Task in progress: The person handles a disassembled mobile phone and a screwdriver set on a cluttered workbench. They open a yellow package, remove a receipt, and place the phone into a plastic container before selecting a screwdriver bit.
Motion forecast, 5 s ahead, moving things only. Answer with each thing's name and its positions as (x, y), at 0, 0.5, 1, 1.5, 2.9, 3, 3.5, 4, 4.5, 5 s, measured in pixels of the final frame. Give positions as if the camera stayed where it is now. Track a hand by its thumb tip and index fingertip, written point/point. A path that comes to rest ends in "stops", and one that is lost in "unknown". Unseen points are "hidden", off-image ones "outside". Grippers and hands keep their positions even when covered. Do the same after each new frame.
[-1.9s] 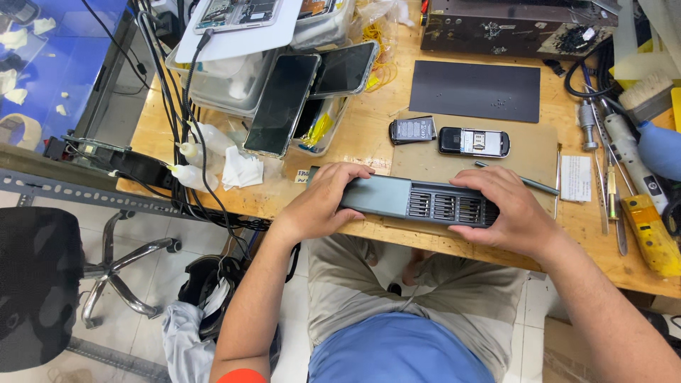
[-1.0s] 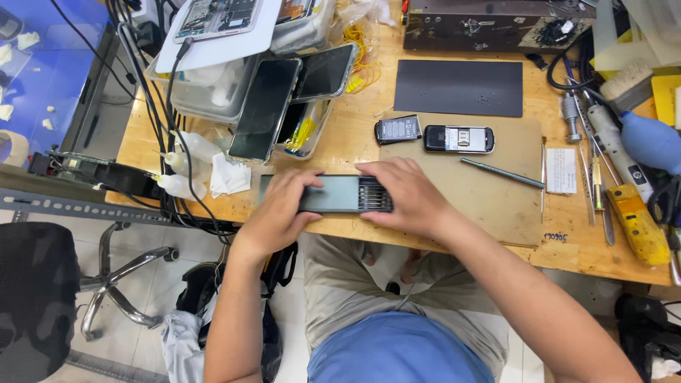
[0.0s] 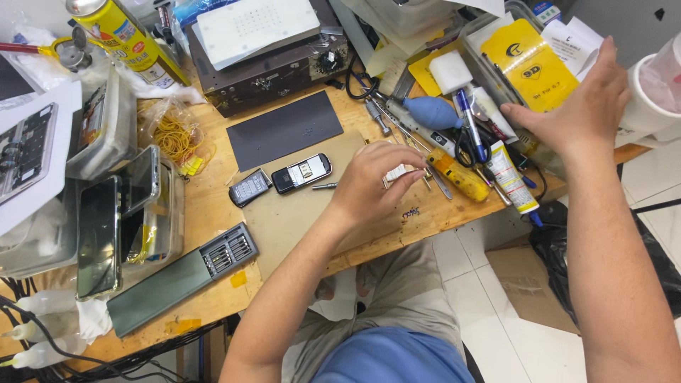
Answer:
clear plastic container of phone parts: (524, 80) (524, 71) (589, 50) (372, 191) (315, 222) stops
yellow 9D package with white sleeve: (530, 67) (530, 63) (589, 39) (375, 194) (277, 251) (284, 251) (272, 226) (278, 258) (355, 168) (353, 137)
long white paper receipt: (572, 45) (572, 33) (645, 9) (379, 150) (320, 229) (324, 231) (316, 219) (315, 243) (398, 159) (390, 129)
left hand: (422, 180)/(423, 173) (419, 201)/(421, 193) (386, 191)/(390, 181) (267, 222)/(261, 204) (279, 235)/(266, 220) (277, 228)/(265, 225) (279, 234)/(273, 237) (292, 235)/(286, 227) (296, 203)/(286, 202) (326, 215)/(300, 211)
right hand: (509, 110)/(606, 46) (515, 101)/(589, 47) (567, 73)/(642, 27) (413, 234)/(431, 161) (358, 233)/(344, 232) (365, 233)/(346, 235) (358, 231)/(338, 226) (358, 257)/(338, 246) (391, 181)/(399, 159) (385, 160)/(403, 111)

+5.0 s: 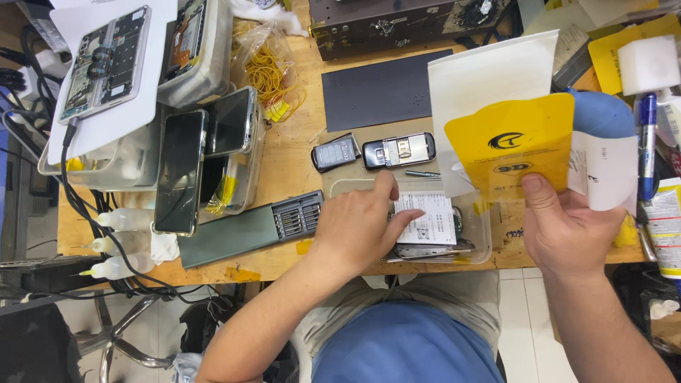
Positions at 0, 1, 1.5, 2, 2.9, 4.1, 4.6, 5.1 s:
clear plastic container of phone parts: (410, 221) (410, 221) (410, 221) (410, 221) (410, 221) (403, 203) (401, 197) (397, 205)
yellow 9D package with white sleeve: (511, 147) (520, 132) (517, 151) (510, 160) (521, 174) (540, 127) (569, 120) outside
long white paper receipt: (606, 170) (611, 147) (591, 170) (580, 179) (585, 192) (608, 112) (642, 88) (673, 102)
green phone circuit board: (456, 222) (456, 222) (409, 222) (410, 202) (401, 196) (411, 193) (407, 189) (401, 194)
silver phone frame: (431, 251) (431, 251) (431, 251) (412, 231) (417, 229) (414, 221) (413, 214) (407, 217)
left hand: (421, 217)/(388, 201) (339, 178)/(335, 164) (345, 218)/(366, 211) (344, 212)/(363, 209) (379, 232)/(397, 229) (390, 250)/(394, 200) (397, 249)/(397, 189) (426, 269)/(426, 206)
right hand: (526, 178)/(592, 124) (534, 166)/(593, 112) (534, 182)/(573, 141) (527, 190)/(554, 147) (534, 198)/(548, 170) (557, 148)/(590, 117) (592, 128)/(635, 96) outside

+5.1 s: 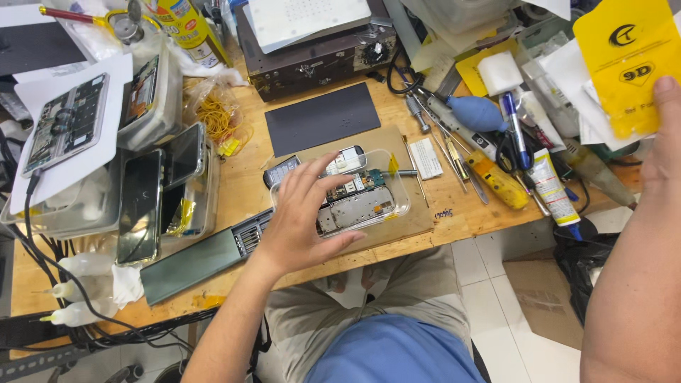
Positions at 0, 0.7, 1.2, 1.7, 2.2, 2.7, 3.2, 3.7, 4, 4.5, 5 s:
yellow 9D package with white sleeve: (632, 62) (497, 118) (507, 120) (510, 113) (628, 69) (622, 83) stops
long white paper receipt: (513, 92) (545, 101) (601, 104) outside outside (680, 210) (622, 157) (491, 200) (478, 186) (469, 154) (543, 160)
left hand: (366, 239)/(354, 187) (476, 127)/(474, 131) (467, 128)/(474, 135) (467, 118)/(478, 123) (575, 61)/(577, 64) (584, 55)/(556, 58) (645, 90)/(621, 90) (423, 134)/(504, 134) (455, 137)/(459, 121) (491, 84)/(504, 65) (531, 94)/(573, 120)
right hand: (655, 82)/(671, 69) (562, 129)/(566, 160) (635, 114)/(632, 120) outside outside outside outside (552, 248)/(511, 257) (541, 224)/(513, 229) (493, 221)/(472, 221) (622, 126)/(627, 121)

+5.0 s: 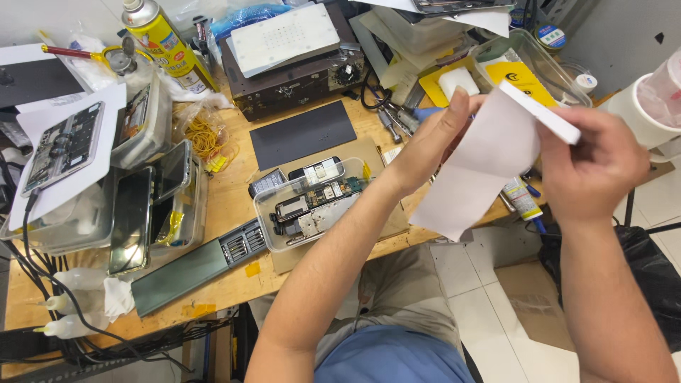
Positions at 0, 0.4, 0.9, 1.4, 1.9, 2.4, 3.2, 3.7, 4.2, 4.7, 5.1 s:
long white paper receipt: (487, 157) (469, 139) (481, 134) (474, 154) (484, 143) (484, 143) (447, 156) (448, 151) (450, 147) (454, 137) (453, 141)
left hand: (462, 100)/(505, 120) (455, 135)/(465, 132) (431, 98)/(440, 132) (469, 123)/(477, 107) (472, 116)/(481, 103) (473, 96)/(481, 81) (437, 117)/(446, 110) (430, 126)/(449, 107) (449, 120)/(456, 104) (453, 115)/(456, 95) (447, 114)/(449, 105)
right hand: (551, 124)/(555, 120) (518, 81)/(522, 82) (529, 138)/(521, 140) (479, 231)/(466, 229) (482, 226)/(530, 181) (490, 224)/(485, 213) (467, 126)/(462, 111) (460, 114)/(459, 99) (465, 111)/(465, 103) (466, 111)/(470, 97) (465, 111)/(466, 110)

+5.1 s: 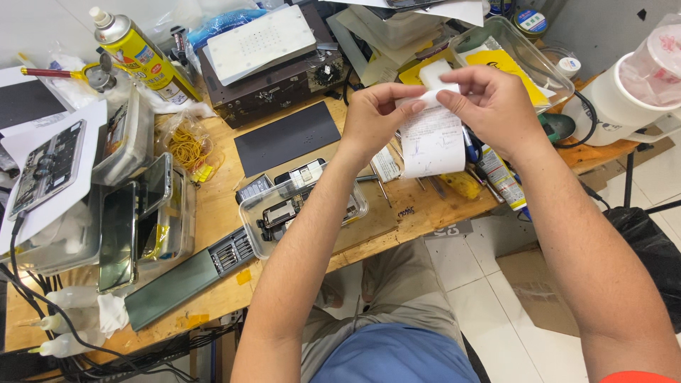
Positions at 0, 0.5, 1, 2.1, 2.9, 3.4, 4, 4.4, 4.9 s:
long white paper receipt: (432, 133) (425, 134) (420, 125) (412, 119) (418, 129) (424, 162) (416, 120) (407, 114) (411, 126)
left hand: (423, 107)/(425, 97) (422, 114)/(420, 103) (411, 106)/(408, 98) (415, 127)/(411, 98) (399, 121)/(410, 103) (339, 38)/(349, 50) (416, 114)/(413, 92) (416, 105)/(408, 96) (404, 91)/(403, 90)
right hand: (441, 102)/(443, 101) (437, 101)/(437, 104) (426, 111)/(429, 98) (422, 120)/(424, 100) (415, 153)/(430, 85) (441, 202)/(429, 183) (457, 90)/(455, 82) (422, 107)/(425, 108) (423, 125)/(427, 122)

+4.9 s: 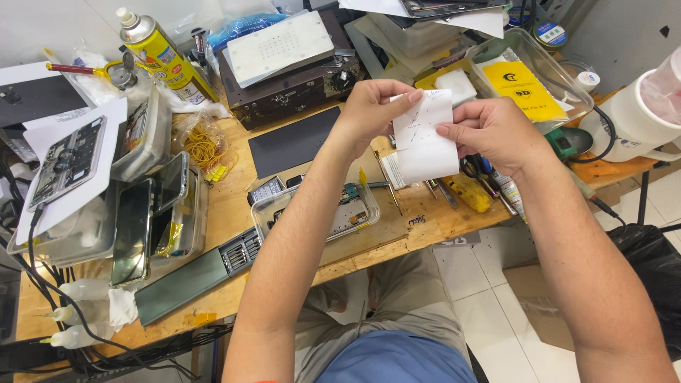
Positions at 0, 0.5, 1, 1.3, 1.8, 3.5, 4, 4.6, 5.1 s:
yellow 9D package with white sleeve: (522, 90) (522, 90) (522, 90) (522, 90) (522, 90) (522, 90) (522, 90) (541, 82) (561, 50)
long white paper receipt: (426, 135) (447, 111) (427, 116) (429, 121) (430, 136) hidden hidden hidden hidden
left hand: (421, 100)/(419, 99) (415, 155)/(440, 103) (427, 119)/(397, 81) (411, 132)/(413, 113) (404, 140)/(424, 136) (340, 65)/(358, 53) (399, 75)/(409, 83) (495, 109)/(495, 116) (493, 91)/(492, 99)
right hand: (437, 135)/(442, 132) (463, 106)/(469, 107) (458, 108)/(439, 117) (446, 124)/(447, 126) (439, 142)/(437, 131) unknown

